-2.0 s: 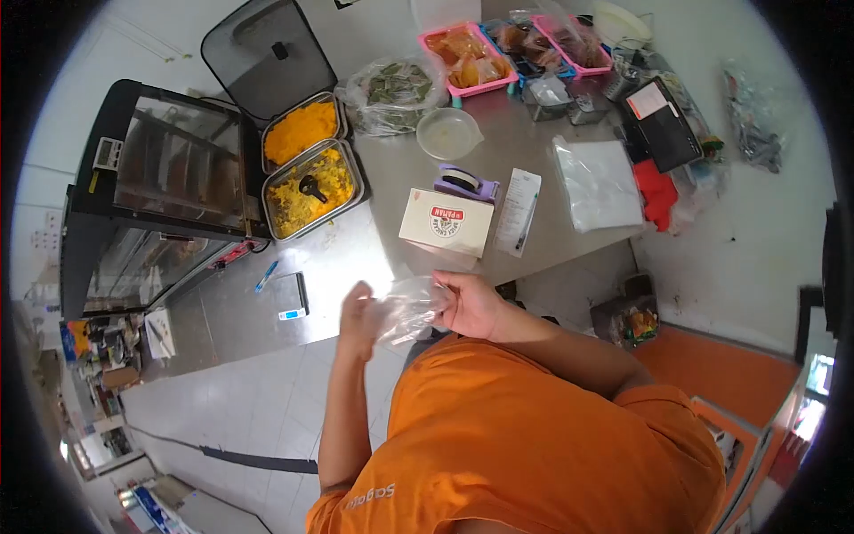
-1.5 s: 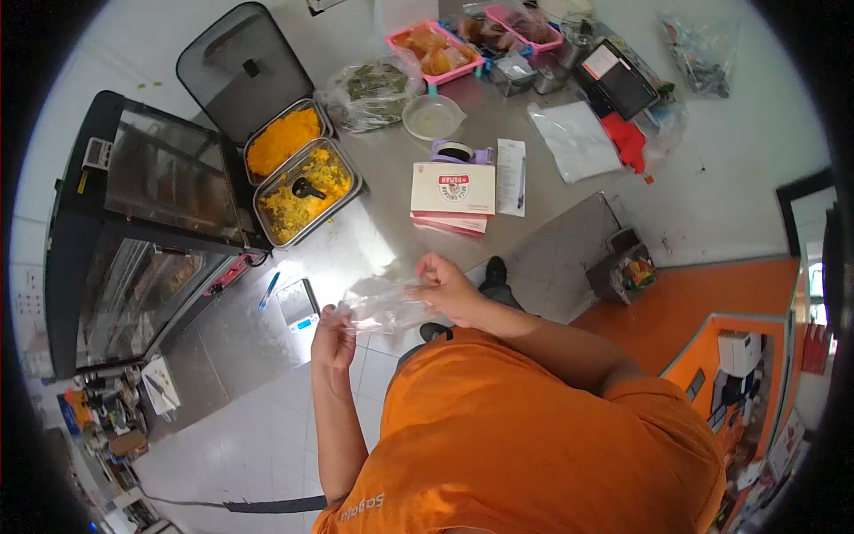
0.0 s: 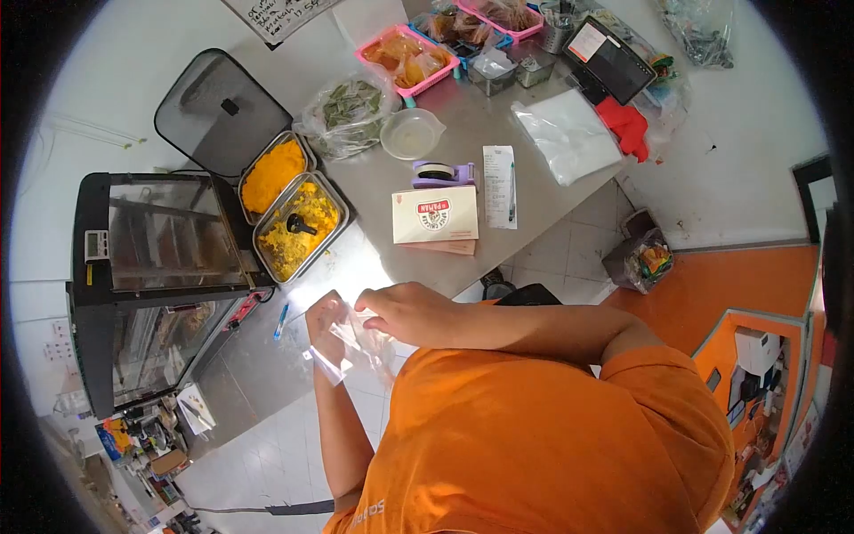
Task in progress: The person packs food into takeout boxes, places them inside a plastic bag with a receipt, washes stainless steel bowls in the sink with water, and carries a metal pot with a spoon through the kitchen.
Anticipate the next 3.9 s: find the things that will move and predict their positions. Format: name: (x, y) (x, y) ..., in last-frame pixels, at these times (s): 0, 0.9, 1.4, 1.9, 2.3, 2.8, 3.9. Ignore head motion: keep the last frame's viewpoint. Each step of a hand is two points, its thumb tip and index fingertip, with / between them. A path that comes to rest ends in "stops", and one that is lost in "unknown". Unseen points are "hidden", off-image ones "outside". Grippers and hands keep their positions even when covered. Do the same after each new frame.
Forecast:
clear plastic carrier bag: (358, 344) (325, 323) (323, 409) (311, 384) (286, 436) (337, 412) (332, 376)
left hand: (334, 302)/(337, 319) (362, 366)/(328, 342) (266, 420)/(286, 412) (301, 420)/(323, 403) (291, 449)/(296, 424) (300, 453)/(303, 425) (305, 398)/(291, 388)
right hand: (372, 331)/(360, 306) (311, 269)/(323, 283) (328, 373)/(317, 363) (305, 332)/(311, 328) (278, 427)/(267, 394) (331, 342)/(334, 338) (369, 352)/(370, 349)

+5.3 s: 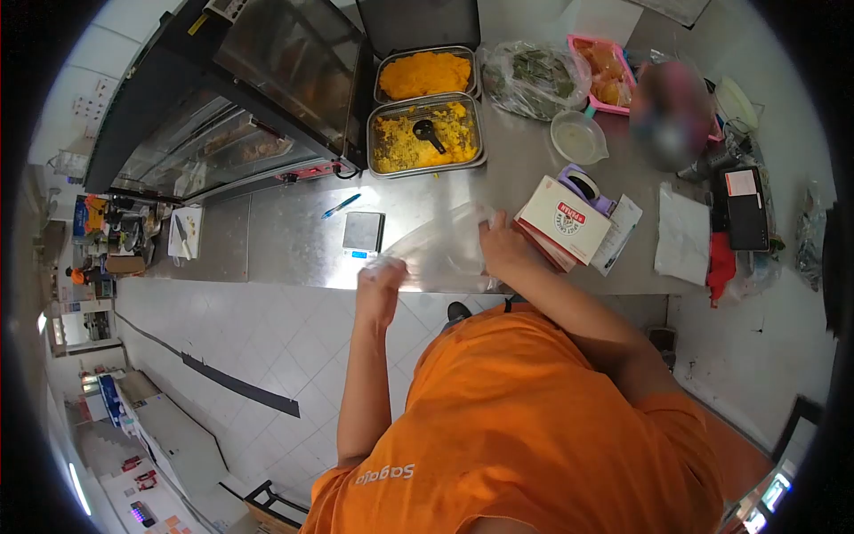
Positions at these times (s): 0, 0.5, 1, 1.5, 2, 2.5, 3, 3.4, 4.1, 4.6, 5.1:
clear plastic carrier bag: (440, 250) (449, 246) (451, 251) (461, 287) (459, 256) (449, 289) (452, 285) (467, 258) (465, 237) (463, 237) (491, 253)
cream and red takeout box: (564, 219) (564, 219) (553, 219) (432, 248) (463, 260) hidden hidden hidden hidden hidden hidden
cream and red takeout box: (547, 248) (547, 248) (547, 248) (547, 248) (543, 220) (438, 244) (435, 278) (431, 261) (431, 261) (471, 246) (505, 258)
left hand: (397, 260)/(397, 263) (433, 282)/(407, 256) (415, 279)/(405, 253) (440, 291)/(443, 248) (418, 274)/(408, 237) (428, 285)/(412, 230) (426, 292)/(415, 237) (417, 266)/(413, 220) (414, 236)/(423, 198) (398, 197)/(382, 171) (456, 247)/(458, 244)
right hand: (491, 250)/(488, 221) (478, 254)/(474, 219) (553, 241)/(552, 179) (451, 285)/(432, 223) (537, 241)/(555, 201) (464, 285)/(466, 210) (481, 287)/(454, 241) (508, 245)/(523, 238) (459, 242)/(459, 246) (454, 238)/(461, 227) (482, 267)/(474, 247)

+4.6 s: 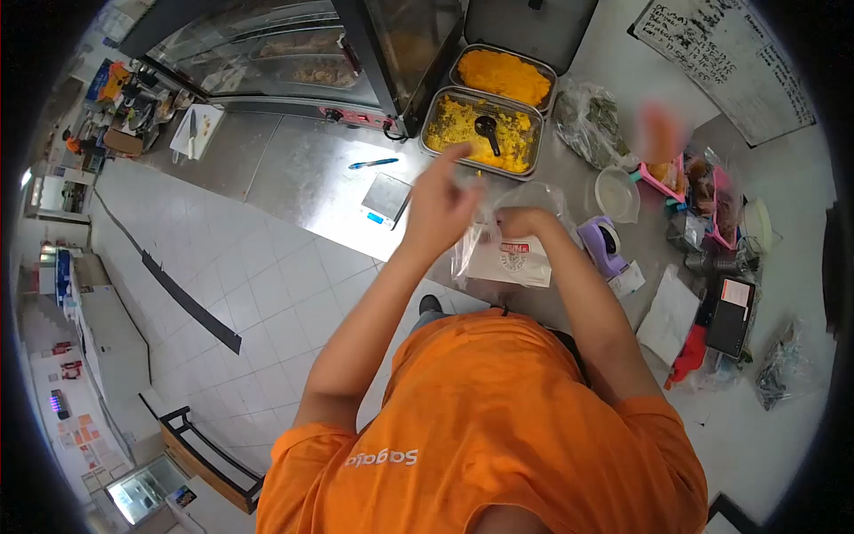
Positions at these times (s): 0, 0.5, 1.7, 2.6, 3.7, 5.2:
clear plastic carrier bag: (504, 244) (512, 268) (539, 287) (539, 287) (539, 287) (518, 277)
cream and red takeout box: (510, 256) (536, 279) stops
small clear plastic packet: hidden hidden (683, 225) (673, 233) (722, 216) (686, 235)
left hand: (476, 184)/(469, 152) (477, 248)/(479, 245) (551, 262)/(540, 266) (526, 274)/(539, 258) (520, 277)/(538, 256) (481, 290)/(497, 241)
right hand: (484, 240)/(490, 232) (505, 278)/(498, 255) (710, 223)/(715, 219) (692, 235)/(691, 233) (748, 221)/(750, 222) (520, 317)/(511, 297)

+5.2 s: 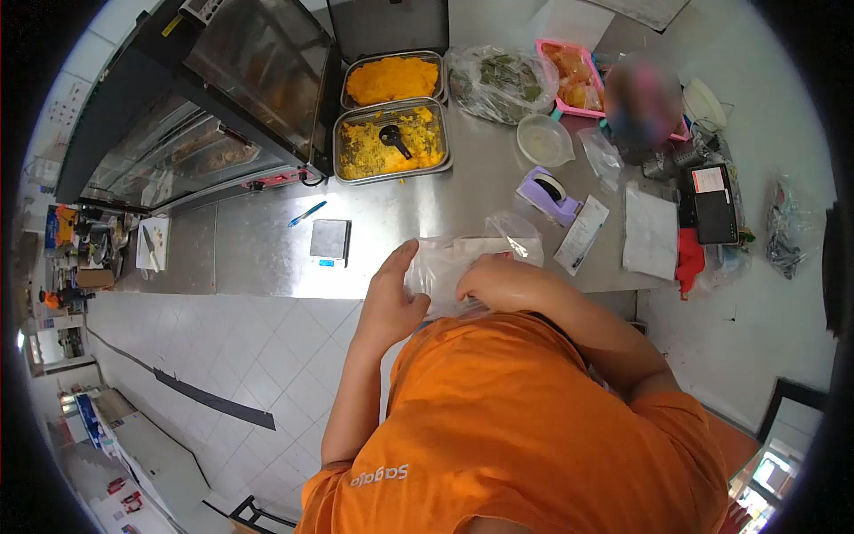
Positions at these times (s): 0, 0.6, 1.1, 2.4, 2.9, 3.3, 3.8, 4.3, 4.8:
clear plastic carrier bag: (467, 264) (470, 262) (468, 260) (473, 259) (478, 265) (461, 260) (493, 216) (599, 149) (484, 227)
cream and red takeout box: hidden hidden hidden hidden hidden hidden (534, 257) (699, 192) (696, 195)
cream and red takeout box: (476, 259) (476, 259) (476, 259) (476, 259) (491, 246) (503, 233) (521, 216) (631, 144) (511, 253)
left hand: (418, 296)/(415, 244) (447, 294)/(447, 248) (424, 270)/(412, 263) (409, 274)/(414, 243) (475, 267)/(484, 244) (505, 287)/(492, 233) (504, 166)/(493, 178) (614, 80)/(591, 74) (469, 214)/(462, 218)
right hand: (474, 304)/(459, 288) (460, 299)/(460, 291) (542, 204)/(543, 199) (559, 263)/(552, 214) (473, 286)/(486, 217) (474, 266)/(478, 245) (598, 266)/(624, 233) (628, 168)/(635, 138) (657, 157)/(655, 152)

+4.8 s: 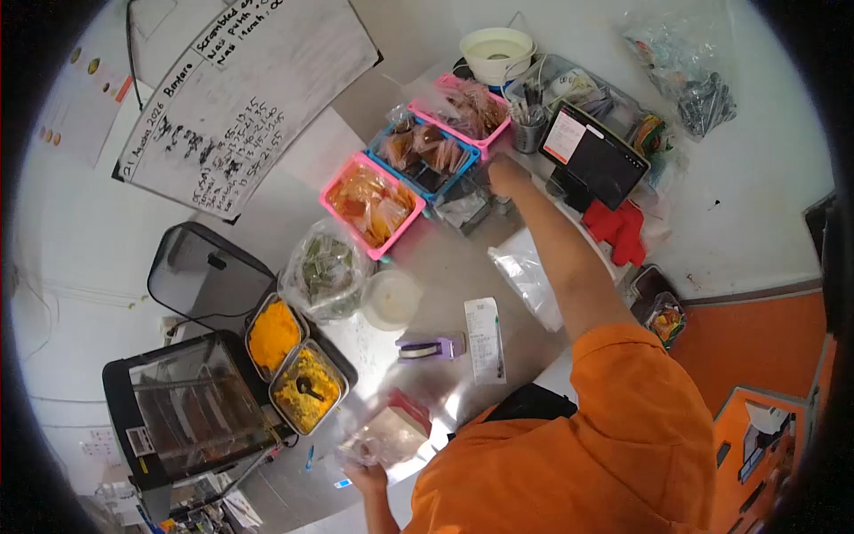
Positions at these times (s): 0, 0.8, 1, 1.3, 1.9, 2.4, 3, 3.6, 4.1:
clear plastic carrier bag: (387, 435) (419, 432) (417, 435) (422, 434) (429, 460) (425, 451) (425, 446) (419, 435) (425, 451)
left hand: (362, 447)/(364, 447) (405, 454)/(403, 450) (402, 454)/(402, 447) (408, 445)/(408, 439) (410, 460)/(409, 452) (406, 453)/(405, 444) (403, 444)/(402, 439) (395, 409)/(390, 409) (402, 449)/(404, 442)
right hand: (497, 180)/(494, 173) (486, 172)/(487, 172) (476, 174)/(477, 173) (413, 388)/(413, 385) (413, 447)/(414, 444) (418, 443)/(416, 440) (417, 437)/(417, 430) (407, 472)/(420, 473) (407, 450)/(405, 451)

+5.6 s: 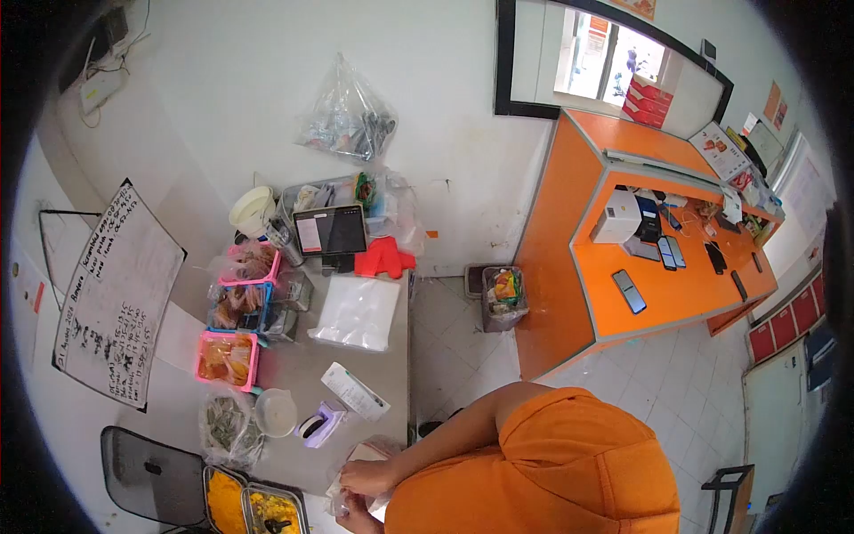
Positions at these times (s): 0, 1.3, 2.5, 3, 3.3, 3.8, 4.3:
clear plastic carrier bag: (363, 483) (337, 496) (309, 496) stops
white paper receipt: (355, 391) (344, 389) (332, 476) (304, 449) (323, 432) (331, 478) (311, 461)
left hand: (347, 494)/(347, 490) (321, 513)/(312, 510) (285, 472)/(294, 458) (291, 457)/(296, 457) (319, 449)/(320, 451) (300, 487)/(304, 468) (285, 474)/(290, 459)
right hand: (356, 490)/(357, 487) (349, 416)/(346, 410) (319, 416)/(323, 414) (323, 388)/(327, 387) (280, 421)/(274, 415) (328, 401)/(320, 389) (319, 429)/(320, 429)

